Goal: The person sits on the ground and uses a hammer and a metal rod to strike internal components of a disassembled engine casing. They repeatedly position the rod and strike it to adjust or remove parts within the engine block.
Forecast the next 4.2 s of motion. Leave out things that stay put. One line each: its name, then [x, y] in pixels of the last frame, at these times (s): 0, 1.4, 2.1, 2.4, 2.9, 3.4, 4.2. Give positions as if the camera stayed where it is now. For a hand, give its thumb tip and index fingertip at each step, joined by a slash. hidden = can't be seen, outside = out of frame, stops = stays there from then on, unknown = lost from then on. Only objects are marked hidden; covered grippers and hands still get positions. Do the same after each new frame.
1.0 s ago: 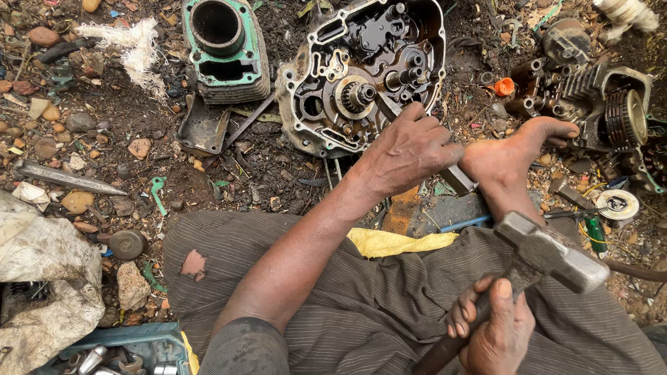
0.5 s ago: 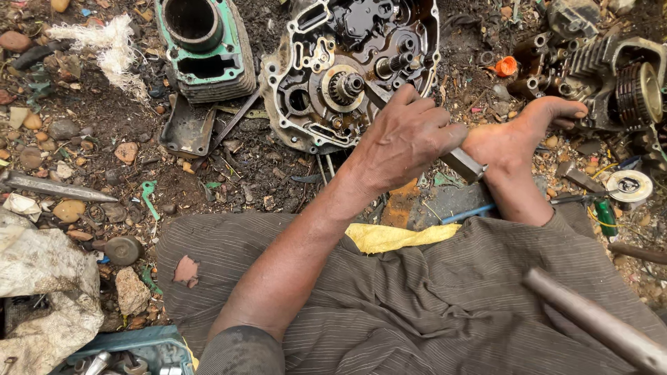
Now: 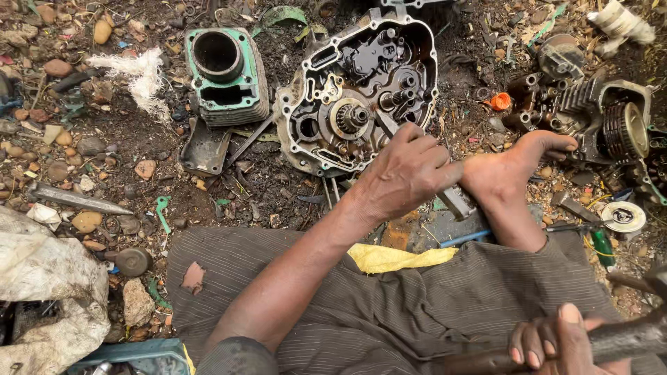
steel hammer with metal handle: [594, 344] [483, 277] [512, 204] [609, 284] [599, 268] [576, 273] [552, 247]
flat metal chisel rod: [422, 164] [418, 157] [429, 120] [431, 120] [410, 117] [421, 123] [471, 187]
left hand: [444, 165]/[440, 171] [445, 146]/[440, 152] [450, 108]/[453, 91] [451, 103]/[460, 85] [449, 101]/[448, 87] [440, 110]/[447, 94] [510, 164]/[499, 145]
right hand: [563, 309]/[571, 315] [449, 270]/[460, 274] [502, 211]/[507, 222] [508, 125]/[512, 131] [558, 243]/[571, 251] [562, 239]/[561, 239] [505, 249]/[519, 254]

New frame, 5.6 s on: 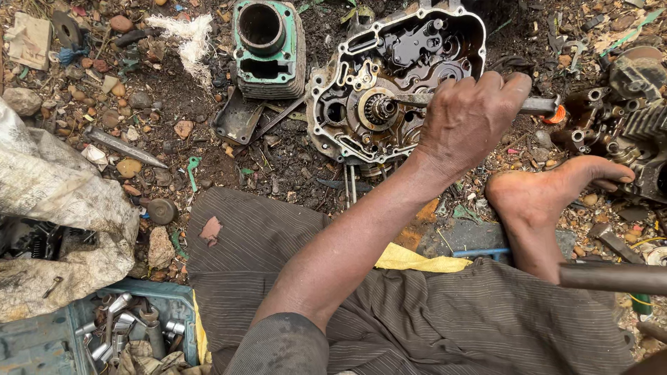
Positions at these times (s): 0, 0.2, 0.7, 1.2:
steel hammer with metal handle: [636, 278] [535, 212] [531, 316] [434, 270]
flat metal chisel rod: [474, 103] [433, 96] [429, 174] [183, 130]
left hand: [508, 85]/[500, 95] [476, 69]/[463, 79] [457, 159]/[451, 141] [202, 132]/[186, 130]
right hand: [556, 160]/[560, 165] [512, 226]/[524, 227] [493, 306]/[503, 313] [419, 259]/[427, 262]

